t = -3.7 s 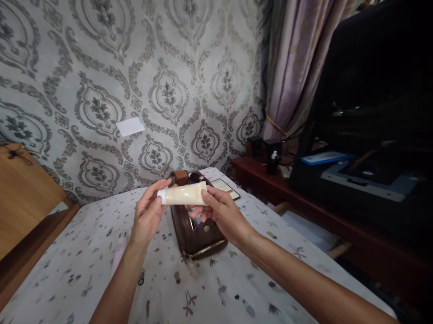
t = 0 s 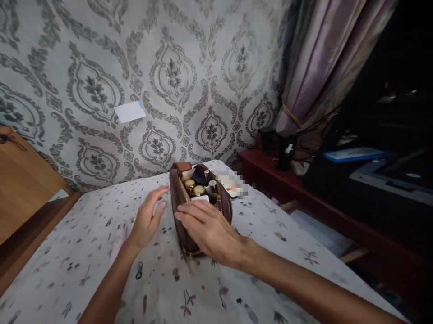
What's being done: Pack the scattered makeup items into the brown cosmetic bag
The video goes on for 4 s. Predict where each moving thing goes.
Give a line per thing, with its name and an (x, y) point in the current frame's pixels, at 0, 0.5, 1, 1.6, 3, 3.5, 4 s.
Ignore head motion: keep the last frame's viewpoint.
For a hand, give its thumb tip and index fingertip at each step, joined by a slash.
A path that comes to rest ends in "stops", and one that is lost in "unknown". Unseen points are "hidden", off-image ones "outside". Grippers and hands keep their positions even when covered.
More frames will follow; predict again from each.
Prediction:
pink tube with silver cap: (117, 247) (117, 247) (113, 258) (146, 262) (150, 264) (146, 264) (145, 262)
left hand: (164, 200)/(170, 189) (112, 225)/(109, 228) (128, 236)/(120, 231) (148, 237)/(150, 226) (146, 238)/(149, 222) (145, 239)/(150, 223) (141, 234)/(145, 212)
right hand: (186, 223)/(171, 219) (160, 277)/(146, 279) (148, 269)/(150, 259) (153, 268)/(150, 267) (153, 272)/(152, 268) (152, 275)/(151, 267) (152, 272)/(152, 263)

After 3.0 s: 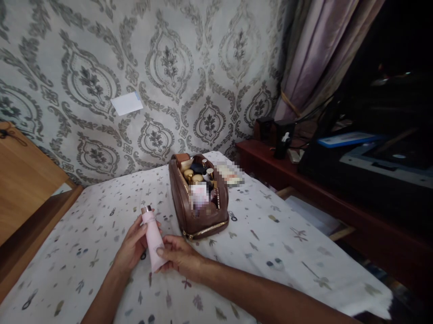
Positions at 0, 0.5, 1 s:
left hand: (149, 222)/(152, 210) (148, 224)/(152, 210) (144, 218)/(147, 200)

